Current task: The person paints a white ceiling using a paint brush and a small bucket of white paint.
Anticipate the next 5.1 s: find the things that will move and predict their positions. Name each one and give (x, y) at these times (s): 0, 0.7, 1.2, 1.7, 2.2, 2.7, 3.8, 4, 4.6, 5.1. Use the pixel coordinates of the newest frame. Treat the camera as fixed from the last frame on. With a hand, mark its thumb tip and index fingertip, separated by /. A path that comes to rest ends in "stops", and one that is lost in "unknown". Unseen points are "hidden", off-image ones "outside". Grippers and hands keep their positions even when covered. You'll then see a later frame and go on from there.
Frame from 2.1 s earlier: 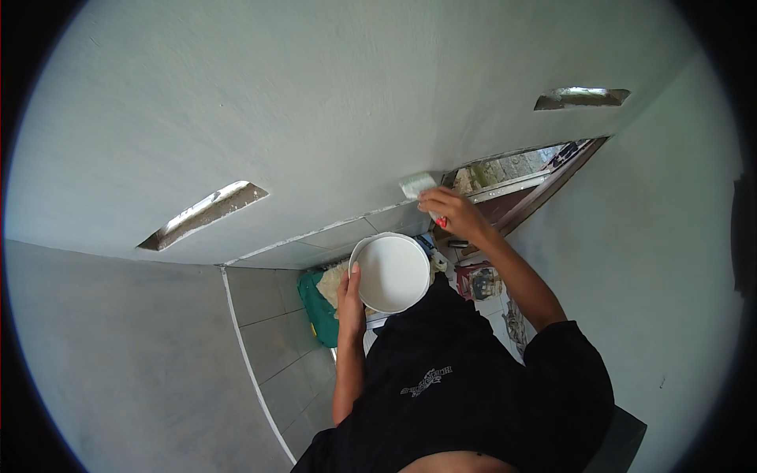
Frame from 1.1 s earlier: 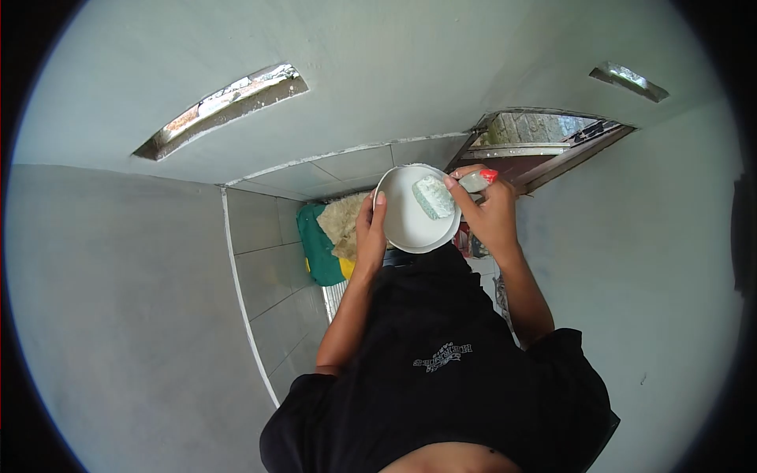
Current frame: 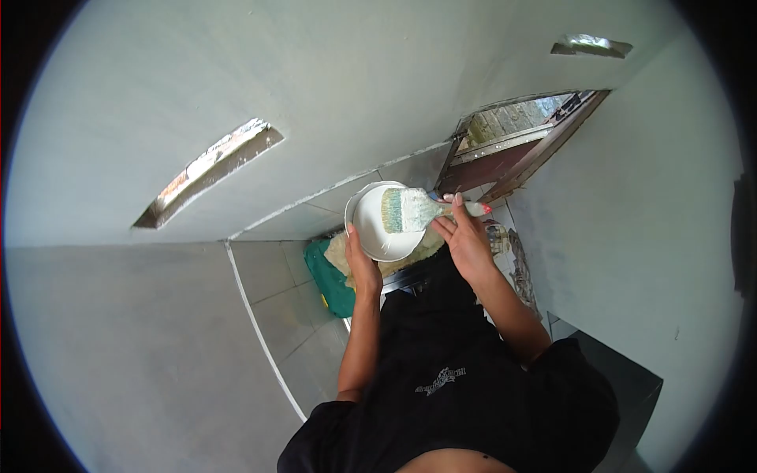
small white paint bucket: (382, 222) (368, 223) (377, 225) (379, 223) (380, 221) (379, 221) (382, 224) (381, 226) (365, 239) (358, 249)
paint brush with red-tipped handle: (431, 209) (453, 141) (451, 166) (471, 133) (456, 165) (471, 142) (456, 163) (460, 150) (450, 152) (448, 146)
right hand: (460, 196)/(444, 196) (465, 155)/(460, 148) (458, 163)/(456, 167) (482, 146)/(480, 146) (461, 164)/(463, 167) (482, 152)/(478, 148) (463, 162)/(462, 166) (471, 148)/(469, 153) (459, 159)/(454, 153) (458, 142)/(456, 147)

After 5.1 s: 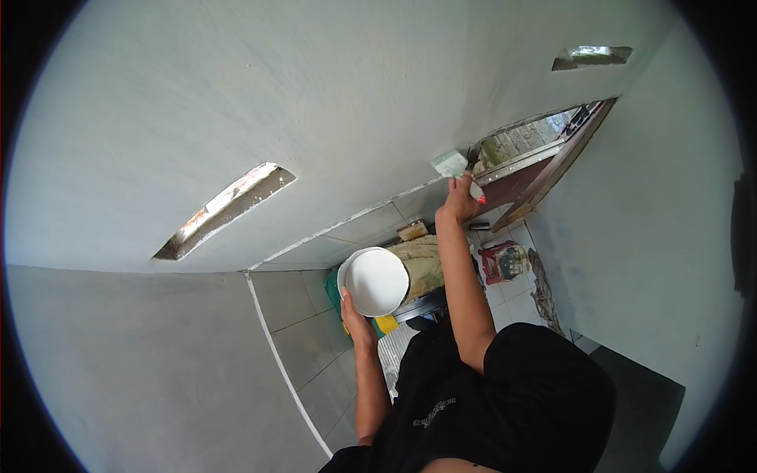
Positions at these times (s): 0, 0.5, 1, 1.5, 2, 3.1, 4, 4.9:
small white paint bucket: (374, 281) (371, 280) (374, 282) (384, 275) (385, 283) (372, 289) (388, 278) (404, 277)
paint brush with red-tipped handle: (459, 175) (475, 155) (489, 150) (492, 163) (504, 127) (471, 144) (450, 180) (396, 256)
left hand: (342, 291)/(351, 282) (339, 290)/(349, 280) (342, 291)/(352, 280) (351, 285)/(359, 276) (352, 291)/(362, 281) (340, 300)/(348, 290) (353, 285)/(363, 277) (367, 270)/(371, 261)
right hand: (468, 170)/(466, 175) (489, 163)/(487, 158) (502, 149)/(496, 150) (503, 164)/(499, 164) (522, 129)/(514, 128) (484, 139)/(476, 140) (464, 173)/(462, 172) (390, 258)/(396, 247)

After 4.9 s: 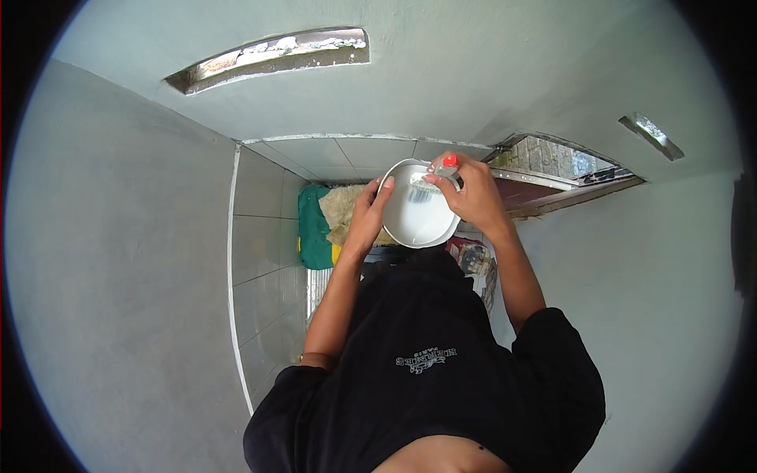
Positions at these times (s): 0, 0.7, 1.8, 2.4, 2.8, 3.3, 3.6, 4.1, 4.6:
small white paint bucket: (419, 206) (424, 181) (464, 167) (436, 171) (442, 173) (443, 172) (443, 174) stops
paint brush with red-tipped handle: (434, 177) (469, 204) (631, 82) (501, 151) (548, 119) (565, 108) (513, 154) (579, 116) (530, 138)
left hand: (391, 179)/(390, 177) (391, 164)/(397, 167) (435, 149)/(436, 152) (403, 159)/(410, 159) (413, 159)/(411, 162) (414, 160)/(409, 164) (415, 161)/(404, 166) (419, 163)/(414, 165) (416, 166)/(412, 171)
right hand: (429, 176)/(438, 169) (468, 229)/(468, 222) (607, 88)/(627, 92) (494, 160)/(499, 161) (545, 131)/(546, 120) (558, 118)/(563, 127) (513, 163)/(513, 162) (574, 130)/(576, 128) (521, 152)/(523, 144)

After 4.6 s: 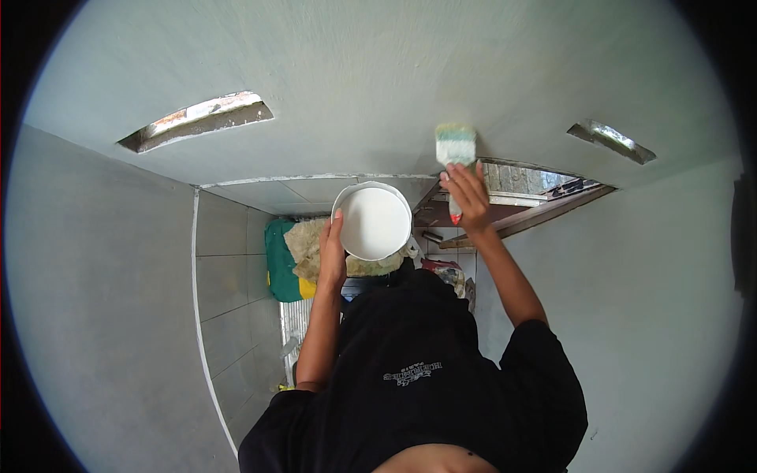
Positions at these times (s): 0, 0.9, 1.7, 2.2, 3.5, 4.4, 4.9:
paint brush with red-tipped handle: (455, 168) (541, 115) (499, 96) (551, 38) (533, 49) (399, 201) (382, 211)
right hand: (447, 185)/(446, 177) (516, 136)/(520, 126) (494, 104)/(491, 86) (543, 67)/(533, 54) (518, 71)/(519, 67) (388, 199)/(397, 191) (383, 214)/(387, 207)

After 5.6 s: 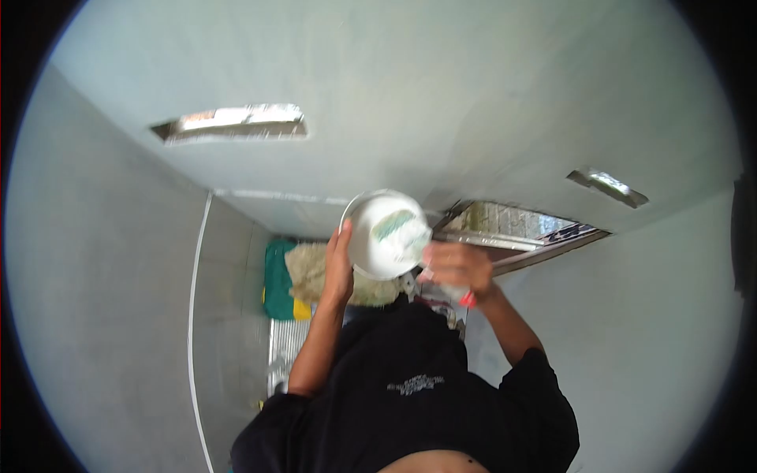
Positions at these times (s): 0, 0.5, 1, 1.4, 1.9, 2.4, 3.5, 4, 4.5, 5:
paint brush with red-tipped handle: (421, 252) (576, 128) hidden (486, 150) outside hidden outside (563, 41) hidden (493, 17)
right hand: (427, 272)/(428, 270) (559, 145)/(585, 133) unknown

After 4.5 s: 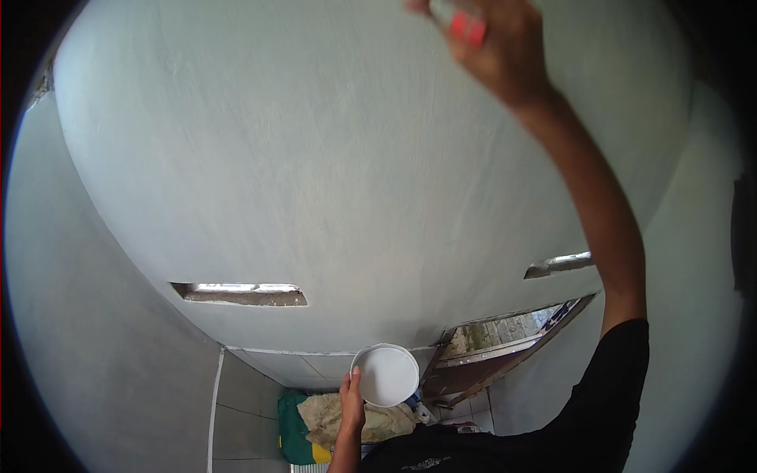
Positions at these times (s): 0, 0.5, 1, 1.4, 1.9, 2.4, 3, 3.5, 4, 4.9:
paint brush with red-tipped handle: (442, 9) (409, 212) (417, 275) (420, 307) (465, 239) (546, 114) (448, 313) (532, 110) (495, 255) (551, 133)
right hand: (427, 18)/(415, 9) (409, 216)/(411, 211) outside (416, 321)/(418, 322) (461, 245)/(465, 239) (537, 112)/(544, 111) (451, 319)/(448, 318) (518, 125)/(521, 113) (500, 275)/(501, 278) (536, 124)/(543, 120)

